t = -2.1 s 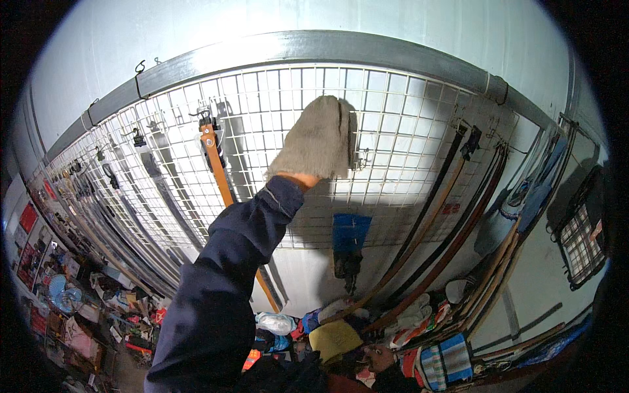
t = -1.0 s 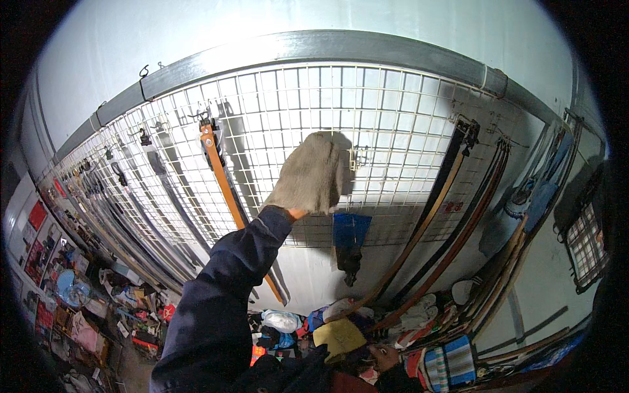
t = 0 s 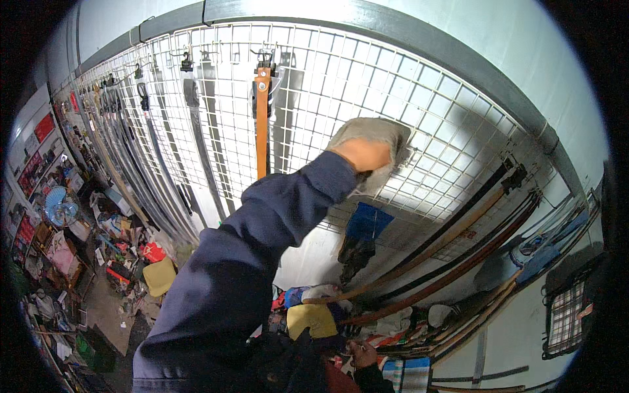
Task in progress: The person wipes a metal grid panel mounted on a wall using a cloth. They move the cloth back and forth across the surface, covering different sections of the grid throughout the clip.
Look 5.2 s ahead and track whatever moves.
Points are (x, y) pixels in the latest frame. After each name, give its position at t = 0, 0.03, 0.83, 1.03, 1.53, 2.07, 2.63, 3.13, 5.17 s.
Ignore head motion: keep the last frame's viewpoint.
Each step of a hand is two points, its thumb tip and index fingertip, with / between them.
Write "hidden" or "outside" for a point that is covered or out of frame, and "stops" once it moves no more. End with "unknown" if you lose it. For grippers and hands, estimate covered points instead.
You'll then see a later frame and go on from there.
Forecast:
gray-beige cleaning cloth: (378, 140) (376, 136) (359, 142) (352, 152) (354, 175) (372, 157) (354, 160) (346, 157) (348, 162)
left hand: (383, 161)/(379, 156) (380, 159)/(376, 154) (352, 128)/(356, 123) (330, 130)/(340, 125) (366, 190)/(370, 177) (360, 137)/(369, 133) (360, 174)/(369, 162) (359, 167)/(374, 154) (348, 147)/(353, 140)
right hand: (358, 340)/(349, 345) (358, 339)/(348, 343) (341, 342)/(340, 342) (343, 339)/(340, 339) (343, 345)/(346, 342) (350, 345)/(347, 345) (345, 346)/(348, 345) (339, 345)/(344, 345) (344, 348)/(340, 350)

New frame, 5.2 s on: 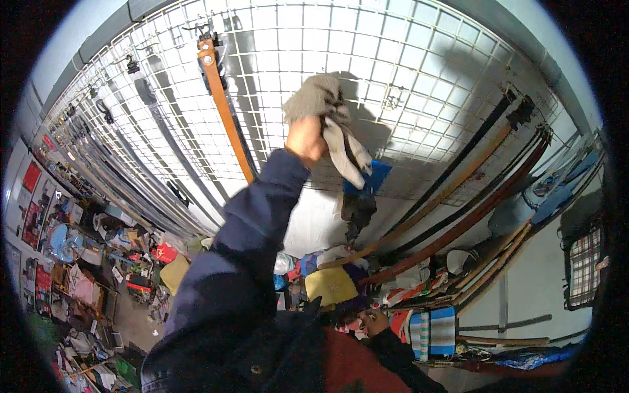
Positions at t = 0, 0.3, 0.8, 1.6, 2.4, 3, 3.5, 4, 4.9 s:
gray-beige cleaning cloth: (327, 116) (307, 142) (313, 106) (292, 116) (311, 107) (290, 114) (289, 119) (287, 132) (292, 139)
left hand: (323, 100)/(328, 92) (323, 143)/(315, 116) (304, 85)/(313, 78) (310, 120)/(314, 110) (334, 118)/(332, 97) (310, 118)/(313, 103) (313, 115)/(314, 101) (313, 126)/(317, 112) (311, 140)/(313, 125)
right hand: (365, 313)/(362, 315) (361, 317)/(364, 317) (363, 316)/(365, 316) (363, 310)/(367, 310) (368, 319)/(375, 319) (368, 322)/(373, 323) (372, 322)/(374, 326) (368, 317)/(370, 322) (368, 317)/(369, 319)

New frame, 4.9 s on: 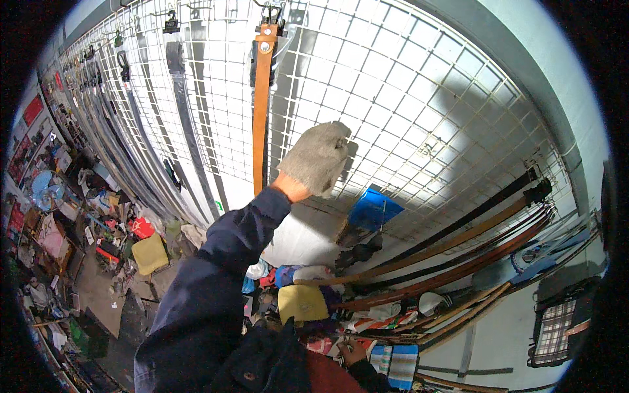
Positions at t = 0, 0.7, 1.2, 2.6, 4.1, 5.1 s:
gray-beige cleaning cloth: (317, 157) (300, 158) (296, 147) (321, 157) (295, 155) (337, 165)
left hand: (336, 164)/(342, 149) (319, 171)/(325, 149) (318, 151)/(322, 135) (305, 137)/(317, 133) (304, 173)/(305, 159) (347, 163)/(351, 152)

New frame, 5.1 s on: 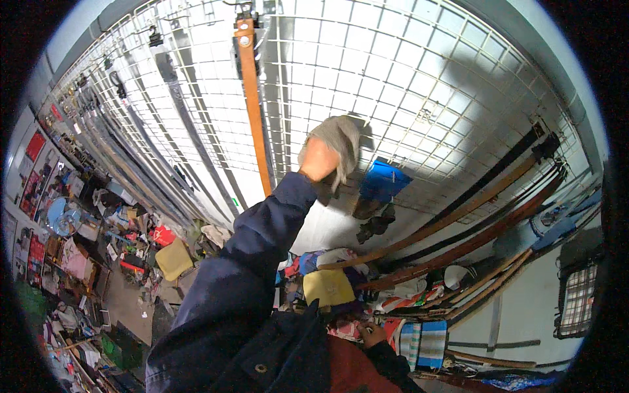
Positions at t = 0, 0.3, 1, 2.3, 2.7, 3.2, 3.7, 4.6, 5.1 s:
gray-beige cleaning cloth: (338, 142) (341, 148) (337, 155) (315, 150) (289, 172) (294, 144) (289, 154) (323, 142) (314, 165)
left hand: (348, 140)/(351, 128) (348, 137)/(353, 128) (326, 133)/(331, 125) (304, 166)/(305, 158) (296, 179)/(298, 166) (298, 154)/(294, 152) (285, 143)/(287, 131) (312, 126)/(323, 123) (306, 159)/(305, 156)
right hand: (360, 326)/(361, 328) (353, 325)/(359, 325) (354, 322)/(357, 322) (359, 323)/(363, 322) (362, 323)/(366, 322) (357, 328)/(362, 327) (345, 323)/(348, 324) (345, 324)/(337, 333) (344, 314)/(347, 312)

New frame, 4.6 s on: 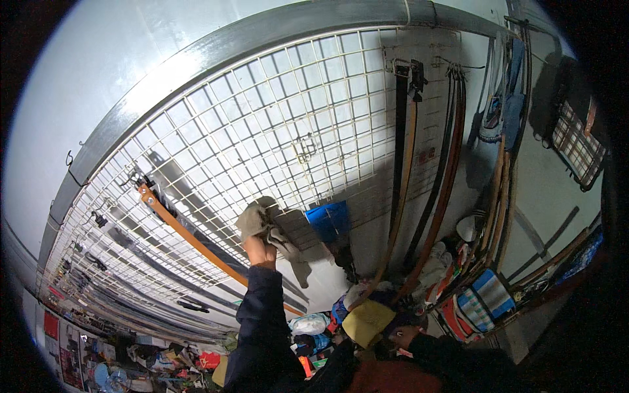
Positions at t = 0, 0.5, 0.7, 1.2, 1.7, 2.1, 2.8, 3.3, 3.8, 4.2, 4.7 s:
gray-beige cleaning cloth: (261, 224) (269, 244) (267, 237) (259, 244) (277, 216) (267, 213) (272, 215) (269, 227) (288, 210) (294, 221) (291, 211)
left hand: (245, 218)/(252, 210) (260, 244)/(258, 241) (264, 238)/(261, 239) (243, 233)/(248, 225) (287, 225)/(281, 223) (248, 202)/(257, 193) (271, 221)/(270, 220) (274, 219)/(270, 207) (271, 192)/(278, 183) (284, 215)/(286, 207) (290, 215)/(286, 214)
right hand: (388, 343)/(387, 353) (382, 335)/(386, 331) (385, 335)/(389, 333) (390, 333)/(391, 337) (394, 336)/(399, 337) (392, 336)/(396, 338) (393, 332)/(397, 333) (397, 333)/(398, 340) (400, 334)/(404, 338) (393, 335)/(399, 337) (401, 328)/(404, 329)

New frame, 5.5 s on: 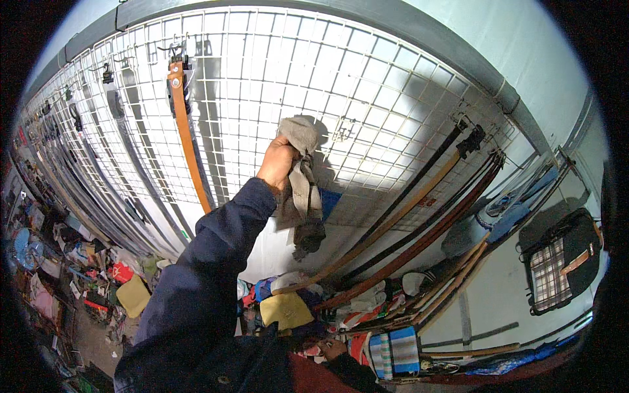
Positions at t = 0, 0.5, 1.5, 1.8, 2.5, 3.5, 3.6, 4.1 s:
gray-beige cleaning cloth: (300, 162) (297, 143) (311, 155) (324, 146) (320, 152) (274, 194) (269, 215) (251, 195)
left hand: (298, 146)/(309, 132) (297, 164)/(295, 160) (303, 157)/(311, 153) (322, 153)/(322, 149) (311, 156)/(313, 150) (268, 215)/(267, 213) (263, 230)/(263, 229) (253, 215)/(250, 213)
right hand: (319, 343)/(316, 343) (316, 332)/(321, 333) (319, 340)/(322, 342) (322, 340)/(324, 344) (314, 343)/(318, 338) (326, 345)/(327, 347) (327, 346)/(329, 347) (327, 344)/(330, 343)

